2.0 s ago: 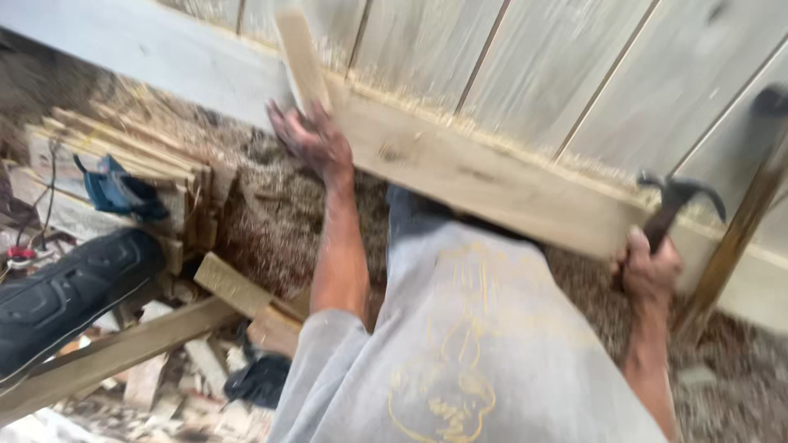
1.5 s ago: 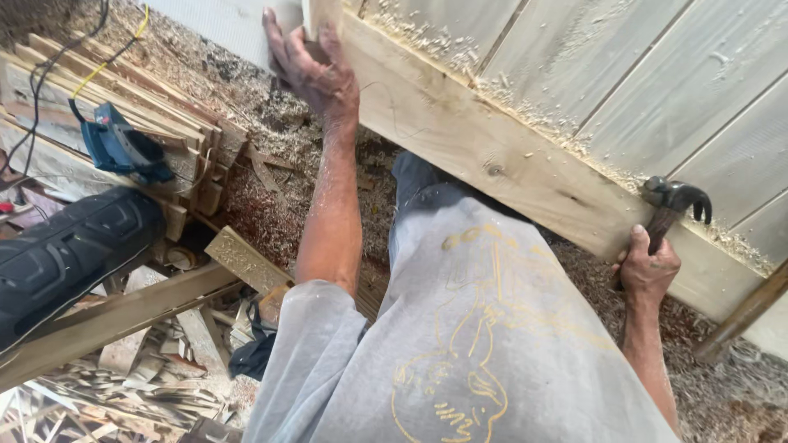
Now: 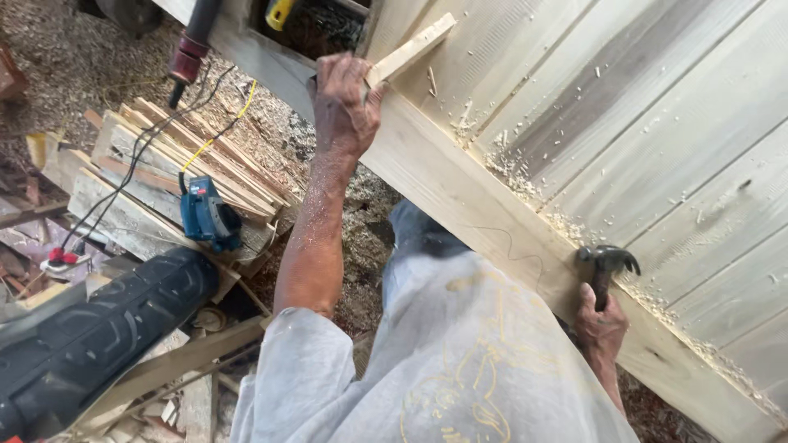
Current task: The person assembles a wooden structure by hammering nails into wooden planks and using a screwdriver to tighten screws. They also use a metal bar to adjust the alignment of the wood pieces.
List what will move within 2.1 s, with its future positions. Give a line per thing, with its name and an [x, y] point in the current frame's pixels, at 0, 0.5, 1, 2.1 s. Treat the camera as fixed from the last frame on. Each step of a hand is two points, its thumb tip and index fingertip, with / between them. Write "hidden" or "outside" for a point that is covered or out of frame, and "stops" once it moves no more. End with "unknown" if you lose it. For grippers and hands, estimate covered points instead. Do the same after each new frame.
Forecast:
claw hammer: [602, 278] [604, 275] [597, 251] hidden
small pale wooden block: [410, 50] [487, 203] [445, 133] outside
three-compartment wooden nail box: [314, 22] [473, 91] [453, 39] hidden
black and yellow screwdriver: [281, 11] [462, 62] outside hidden
left hand: [384, 85]/[371, 73] [451, 213]/[446, 196] [392, 138]/[403, 119] [431, 46]/[423, 18]
right hand: [585, 284]/[590, 300] [587, 281]/[590, 295] [577, 236]/[563, 252] [558, 116]/[552, 132]

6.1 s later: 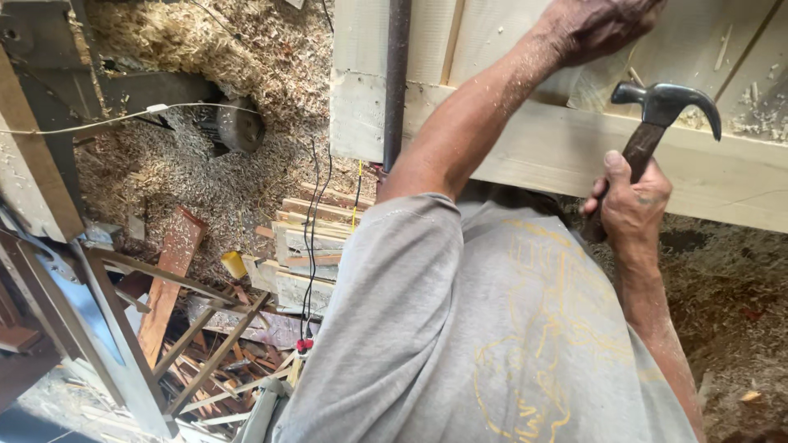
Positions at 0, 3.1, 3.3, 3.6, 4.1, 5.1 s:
claw hammer: [645, 138] [755, 172] outside [763, 185] [732, 195] outside
small pale wooden block: hidden hidden hidden [730, 101] [638, 128] [672, 129]
right hand: [619, 153]/[617, 167] [746, 194]/[730, 209] outside [755, 195]/[728, 207] [712, 191]/[693, 205] outside

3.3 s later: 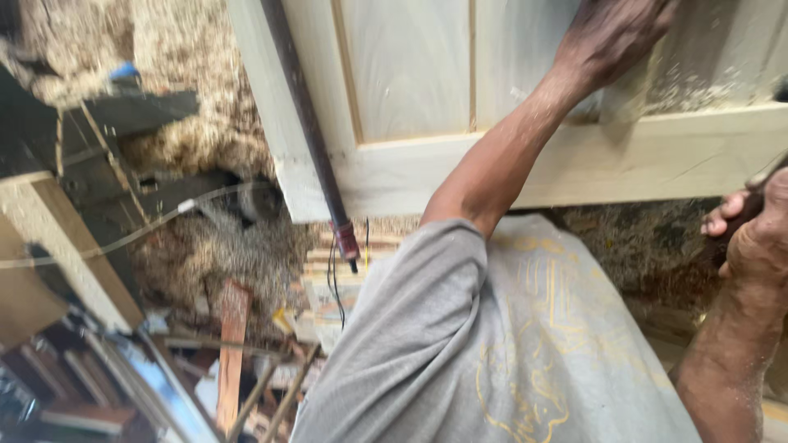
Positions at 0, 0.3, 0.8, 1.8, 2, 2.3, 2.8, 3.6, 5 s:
claw hammer: [757, 197] [671, 161] [660, 173] outside outside outside outside outside outside
small pale wooden block: hidden [621, 88] [523, 141] [559, 132] [621, 119] [637, 116] outside outside outside
right hand: [775, 167]/[740, 182] [664, 172]/[650, 188] [637, 174]/[631, 189] outside outside outside outside outside outside

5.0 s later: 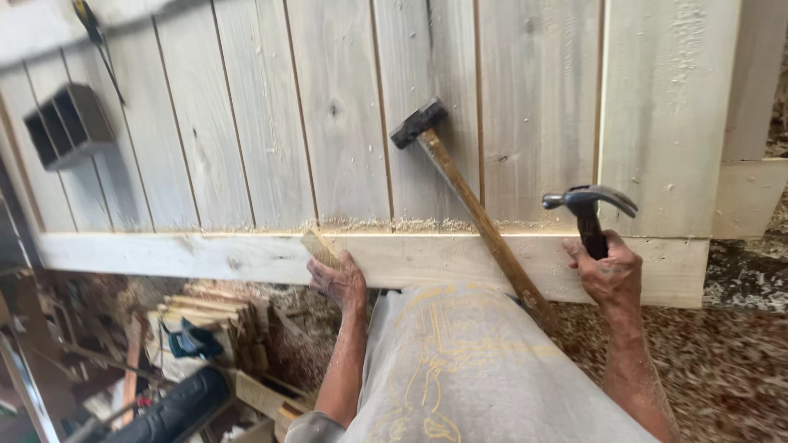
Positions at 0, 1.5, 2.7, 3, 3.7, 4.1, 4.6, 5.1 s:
claw hammer: [589, 221] outside outside outside outside outside [563, 216] [393, 243]
small pale wooden block: [323, 252] outside outside outside outside outside [308, 250] [311, 237]
left hand: [345, 255]/[310, 259] outside outside outside outside outside [321, 253]/[295, 247] [322, 257]/[299, 250]
right hand: [566, 245]/[580, 251] outside outside outside outside outside/[726, 18] [540, 241]/[553, 252] [467, 267]/[480, 260]

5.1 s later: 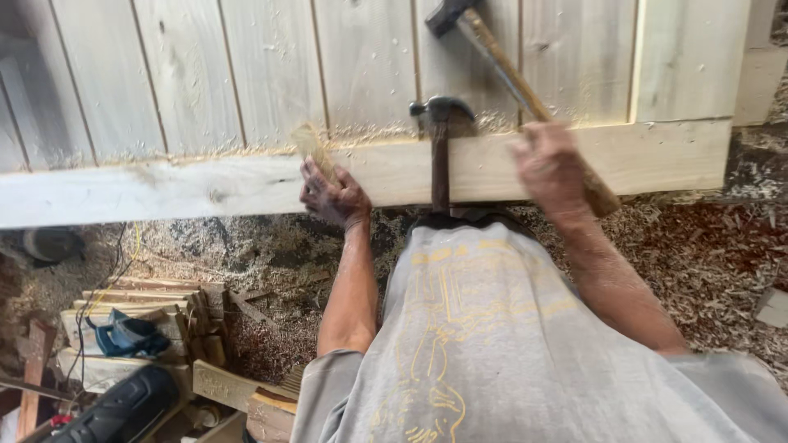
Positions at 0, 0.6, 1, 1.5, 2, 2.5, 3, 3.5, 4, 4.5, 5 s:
claw hammer: [441, 145] [441, 145] [441, 145] [441, 145] [441, 145] [441, 145] [283, 125] [189, 86] [131, 104] stops
small pale wooden block: [315, 154] [322, 143] [391, 144] [329, 159] [328, 187] [328, 187] [328, 187] [328, 187] [328, 187] [328, 187] hidden
sledgehammer with long wooden handle: [517, 89] [480, 136] [514, 99] [520, 51] [445, 92] [480, 67] [480, 67] [480, 67] hidden hidden hidden
three-compartment wooden nail box: [15, 22] [15, 22] [15, 22] [15, 22] [15, 22] [15, 22] [15, 22] [15, 22] [15, 22] [15, 22] [30, 39]
black and yellow screwdriver: hidden hidden hidden hidden hidden hidden hidden hidden hidden outside [74, 40]
left hand: [334, 170]/[307, 162] [344, 167]/[310, 156] [420, 174]/[366, 157] [367, 176]/[337, 164] [307, 222]/[291, 222] [376, 350]/[387, 352] [317, 359]/[331, 356] [249, 335]/[267, 338] [155, 313]/[169, 312] outside [34, 81]/[11, 67]
right hand: [513, 154]/[526, 146] [460, 231]/[472, 223] [514, 176]/[518, 181] [501, 107]/[520, 109] [428, 145]/[438, 134] [300, 201]/[312, 178] [263, 153]/[265, 130] [159, 85]/[144, 70] [148, 32]/[147, 27] outside unknown

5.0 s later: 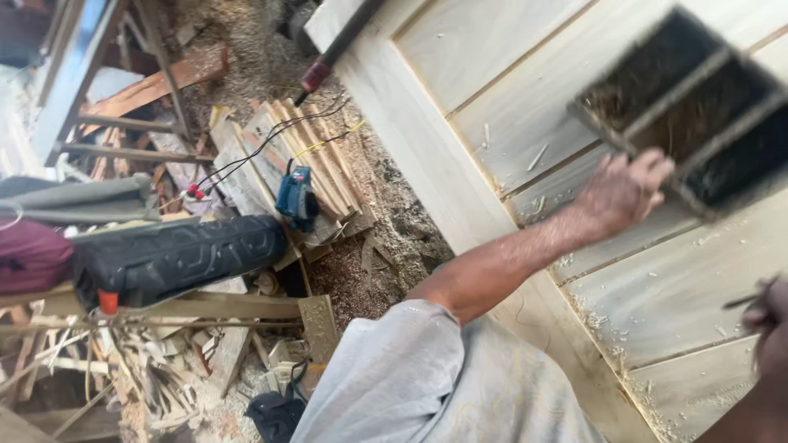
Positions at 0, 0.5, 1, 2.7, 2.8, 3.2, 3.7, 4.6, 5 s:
three-compartment wooden nail box: [692, 113] [676, 313] [653, 298] stops
black and yellow screwdriver: [781, 273] [714, 367] [687, 306] hidden [545, 248] [299, 184] [283, 123] [358, 171] [382, 191]
long metal pipe clamp with red end: [351, 31] [351, 31] [351, 31] hidden hidden hidden [415, 43] [480, 30] [505, 42]
left hand: [663, 199]/[669, 163] [607, 368]/[612, 348] [404, 357]/[398, 350] [301, 247]/[301, 245] [292, 224]/[301, 222] [307, 183]/[307, 172] [317, 101]/[304, 64] [376, 135]/[390, 119] outside/[481, 0]

